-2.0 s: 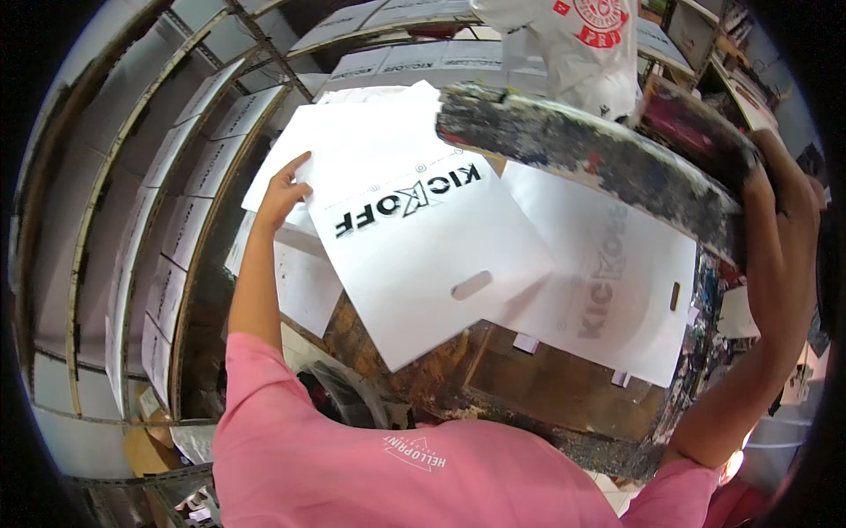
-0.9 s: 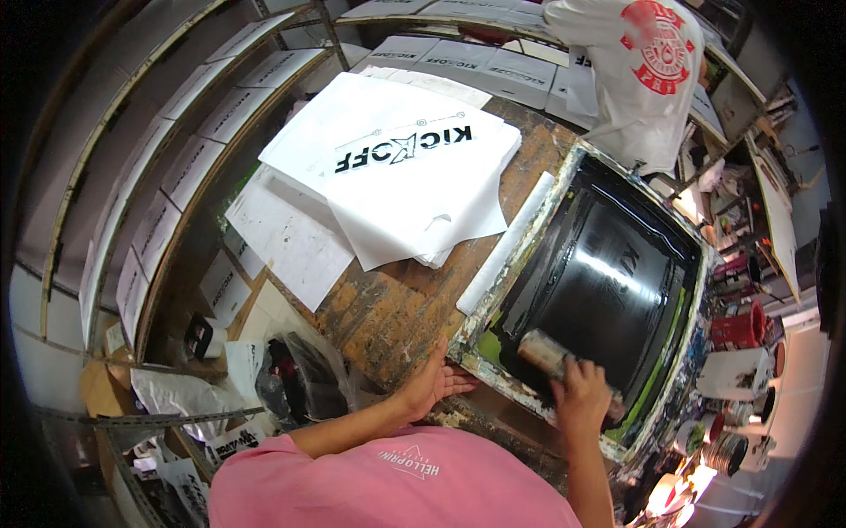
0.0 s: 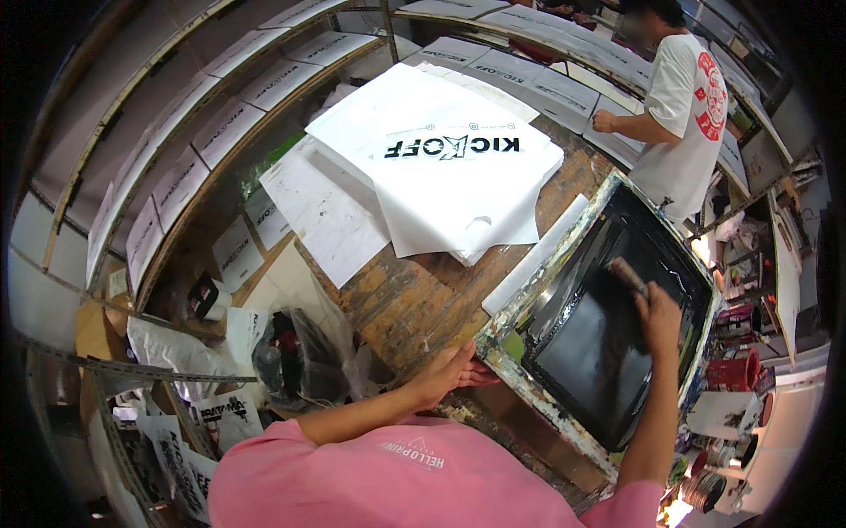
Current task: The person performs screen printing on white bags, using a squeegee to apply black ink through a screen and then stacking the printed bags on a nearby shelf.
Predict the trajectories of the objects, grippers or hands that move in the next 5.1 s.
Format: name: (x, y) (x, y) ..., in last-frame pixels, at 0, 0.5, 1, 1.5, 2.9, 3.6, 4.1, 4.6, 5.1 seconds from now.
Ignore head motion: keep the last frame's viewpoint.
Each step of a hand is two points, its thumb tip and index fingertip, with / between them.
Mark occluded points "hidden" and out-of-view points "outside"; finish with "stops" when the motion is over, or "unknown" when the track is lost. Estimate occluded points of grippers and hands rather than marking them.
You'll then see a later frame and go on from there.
wooden screen printing frame: (605, 323) (651, 308) (708, 242) (710, 226) (617, 320) (608, 323) (632, 333) (692, 331) (703, 310)
wooden squeegee: (641, 290) (688, 334) hidden hidden (556, 406) (657, 245) (606, 371) (694, 337) (699, 338)
white KICKOFF bag: (534, 256) (534, 256) (605, 326) (570, 305) (512, 182) stops
left hand: (468, 341)/(491, 350) (415, 299)/(566, 301) (529, 367)/(527, 308) (472, 239)/(470, 206) (454, 327)/(473, 349) (437, 331)/(463, 350) (448, 329)/(485, 355) (547, 370)/(560, 289) (521, 374)/(509, 319)
right hand: (639, 298)/(650, 286) (697, 366)/(719, 338) (783, 280)/(771, 299) (798, 273)/(792, 277) (534, 414)/(553, 393) (644, 240)/(651, 238) (587, 367)/(611, 360) (692, 356)/(713, 349) (688, 357)/(719, 351)

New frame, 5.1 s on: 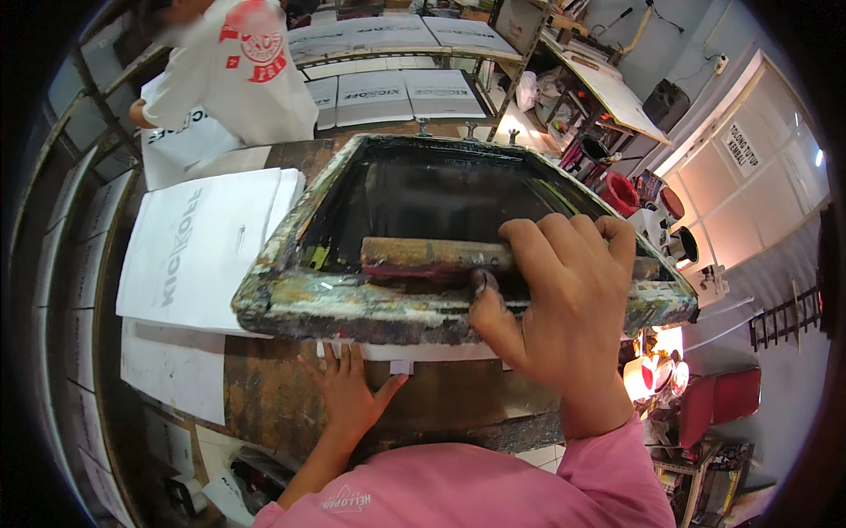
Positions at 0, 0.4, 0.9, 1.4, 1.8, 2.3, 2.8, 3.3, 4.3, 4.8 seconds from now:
wooden screen printing frame: (456, 231) (450, 217) (429, 231) (456, 260) (446, 272) (445, 284) (443, 285) (449, 284) (391, 262) (376, 245)
wooden squeegee: (476, 261) (476, 240) (477, 245) (470, 286) (457, 380) (443, 288) (436, 172) (454, 340) (456, 241) (464, 212)
white KICKOFF bag: (423, 351) (419, 347) (267, 282) (235, 254) (235, 254) (235, 254) (235, 254) (235, 254) hidden hidden
white KICKOFF bag: hidden hidden (329, 266) (329, 266) (329, 266) (329, 266) (329, 266) (329, 266) (329, 266) (395, 349)
left hand: (399, 377)/(353, 343) (339, 322)/(334, 315) (167, 305)/(155, 270) (320, 401)/(323, 333) (306, 387)/(357, 382) (300, 405)/(352, 399) (286, 427)/(340, 404) (292, 413)/(345, 400) (415, 362)/(376, 330) (276, 339)/(263, 316)
right hand: (479, 288)/(516, 252) (505, 269)/(525, 217) (495, 270)/(519, 235) (481, 302)/(515, 220) (445, 393)/(449, 371) (431, 304)/(433, 280) (418, 177)/(429, 166) (435, 351)/(451, 332) (496, 271)/(521, 221) (507, 250)/(540, 202)

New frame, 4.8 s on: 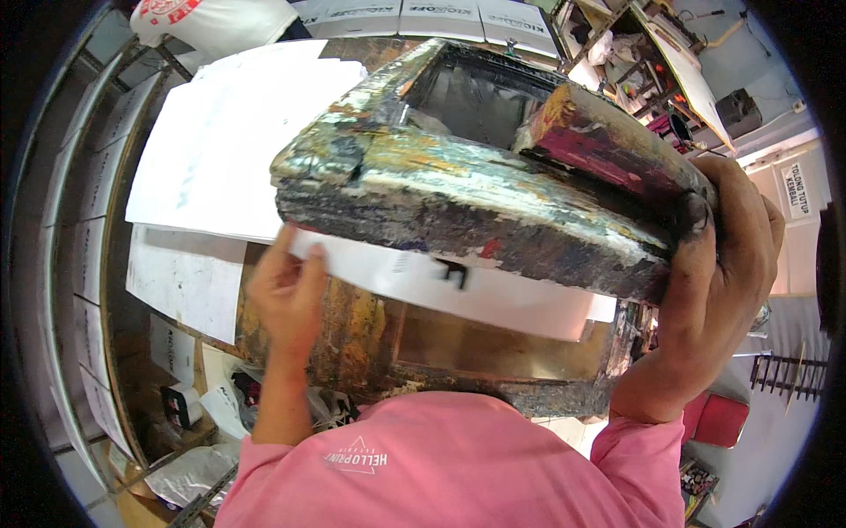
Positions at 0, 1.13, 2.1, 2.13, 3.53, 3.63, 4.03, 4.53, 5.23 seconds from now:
wooden screen printing frame: (496, 158) (508, 207) (503, 213) (503, 211) (568, 163) (555, 137) (516, 70) (530, 132) (535, 219)
wooden squeegee: (621, 152) (505, 314) (517, 95) (517, 90) (649, 131) (648, 112) (665, 47) (657, 130) (585, 266)
white KICKOFF bag: (443, 280) (269, 175) (269, 175) (269, 175) (269, 175) (269, 175) hidden hidden hidden
white KICKOFF bag: (601, 309) (601, 309) (601, 309) (601, 309) (601, 309) (601, 309) (510, 206) (327, 205) (260, 175)
left hand: (312, 253)/(299, 224) (343, 315)/(395, 305) (320, 357)/(378, 338) (319, 356)/(376, 339) (448, 308)/(411, 244) (448, 315)/(407, 255) (463, 239)/(440, 197) (197, 201)/(188, 164) (338, 338)/(382, 252)
right hand: (678, 219)/(695, 175) (513, 335)/(515, 305) (513, 101)/(519, 94) (512, 98)/(519, 90) (705, 184)/(713, 176) (711, 159)/(720, 133) (737, 116)/(724, 78) (710, 172)/(720, 141) (594, 288)/(648, 219)

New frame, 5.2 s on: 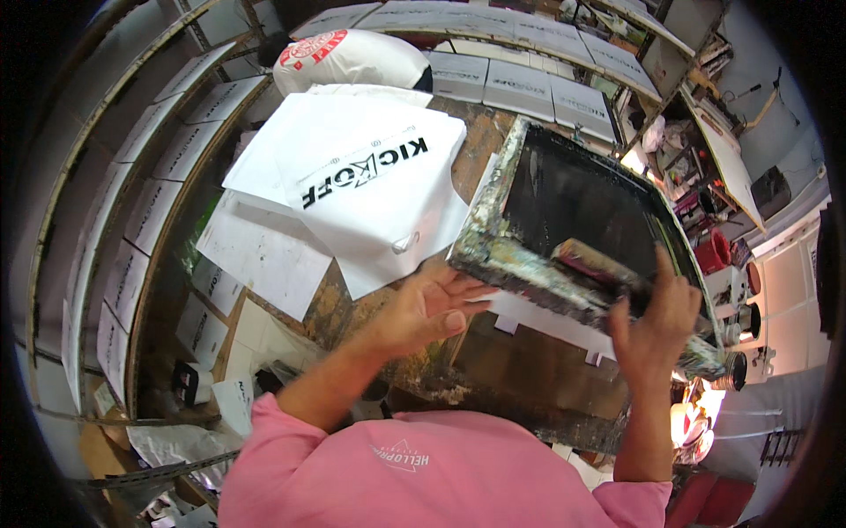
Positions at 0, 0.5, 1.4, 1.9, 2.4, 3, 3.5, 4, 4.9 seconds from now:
wooden screen printing frame: (588, 238) (563, 261) (554, 264) (565, 264) (597, 253) (566, 218) (566, 209) (577, 213) (554, 254)
wooden squeegee: (619, 277) (548, 348) (580, 170) (569, 303) (622, 251) (640, 213) (641, 223) (646, 235) (540, 347)
white KICKOFF bag: (549, 321) (549, 321) (549, 321) (549, 321) (549, 321) (549, 321) (505, 305) (382, 195) (366, 181)
left hand: (445, 297)/(474, 259) (410, 309)/(452, 323) (382, 339)/(438, 340) (388, 326)/(439, 335) (442, 308)/(485, 257) (520, 324)/(492, 288) (405, 246)/(398, 219) (284, 157)/(288, 122) (423, 314)/(465, 333)
right hand: (624, 296)/(660, 243) (548, 368)/(554, 339) (577, 180)/(584, 174) (558, 306)/(576, 293) (631, 274)/(656, 266) (671, 239)/(691, 224) (667, 245)/(693, 239) (669, 259)/(690, 244) (541, 366)/(550, 342)

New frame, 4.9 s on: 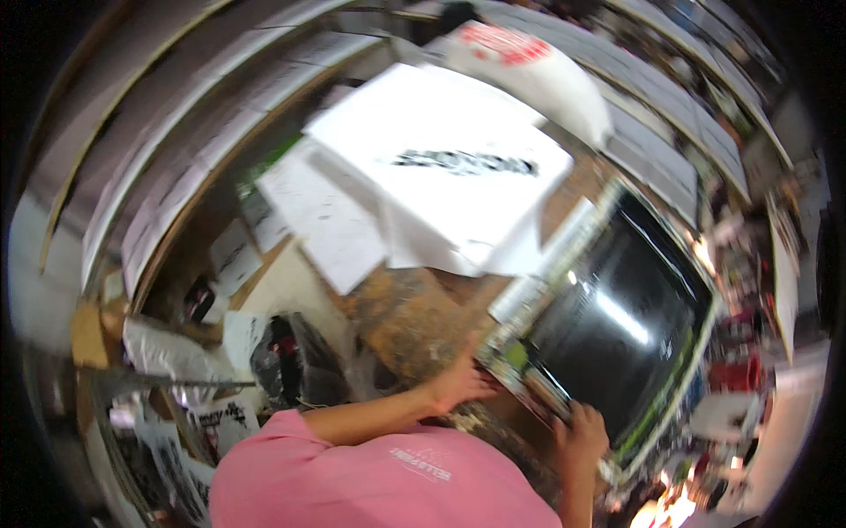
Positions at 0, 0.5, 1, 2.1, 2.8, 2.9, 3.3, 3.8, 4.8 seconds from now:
wooden screen printing frame: (611, 323) (607, 333) (607, 336) (703, 332) (737, 286) (742, 298) (751, 308) (736, 309) (614, 334)
wooden squeegee: (562, 407) (633, 302) (657, 258) (738, 315) hidden hidden hidden (751, 261) (593, 369)
white KICKOFF bag: (545, 261) (545, 261) (545, 261) (545, 261) (625, 333) (626, 331) (506, 228) (486, 182) (486, 182)
left hand: (468, 334)/(497, 364) (426, 337)/(477, 366) (404, 338)/(471, 364) (534, 382)/(534, 322) (585, 321)/(593, 289) (568, 297)/(579, 267) (402, 170)/(412, 138) (473, 184)/(473, 155) (438, 338)/(468, 370)
right hand: (555, 425)/(573, 405) (619, 304)/(633, 292) (648, 253)/(658, 249) (754, 345)/(755, 355) (792, 309)/(781, 331) (792, 308)/(781, 330) (793, 305)/(781, 330) (786, 294)/(779, 315) (573, 376)/(592, 359)

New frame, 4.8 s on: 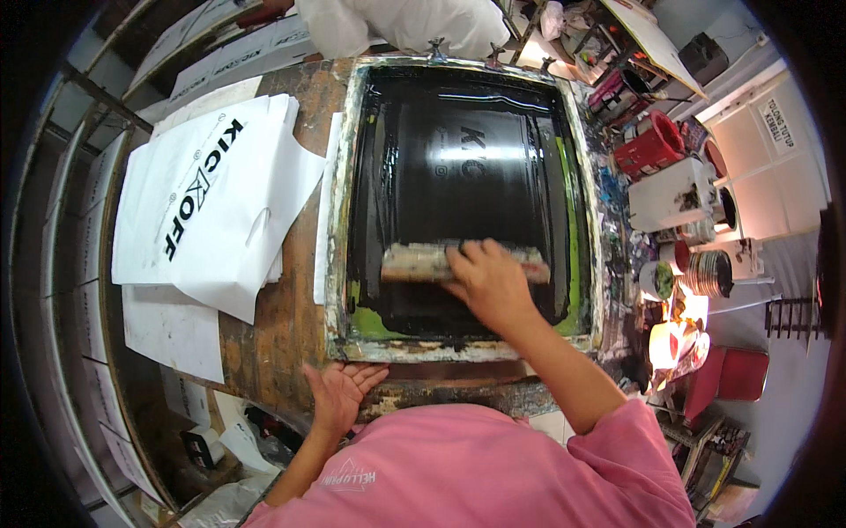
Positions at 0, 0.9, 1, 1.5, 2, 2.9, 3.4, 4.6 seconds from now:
wooden screen printing frame: (465, 209) (461, 208) (466, 209) (506, 246) (434, 125) (374, 107) (407, 157) (441, 231)
wooden squeegee: (465, 264) (460, 147) (469, 206) (492, 211) (478, 26) (508, 9) (508, 115) (461, 88)
white KICKOFF bag: (326, 211) (326, 211) (326, 211) (326, 211) (455, 219) (303, 228) (209, 228) (209, 228)
left hand: (296, 362)/(358, 354) (292, 377)/(352, 355) (294, 373)/(353, 352) (228, 376)/(298, 275) (410, 323)/(358, 272) (167, 264)/(150, 237) (267, 302)/(249, 228) (312, 369)/(371, 343)
right hand: (452, 285)/(454, 257) (446, 158)/(455, 140) (453, 215)/(467, 195) (502, 247)/(550, 216) (597, 27)/(637, 63) (607, 39)/(617, 6) (579, 147)/(608, 33) (467, 97)/(474, 85)

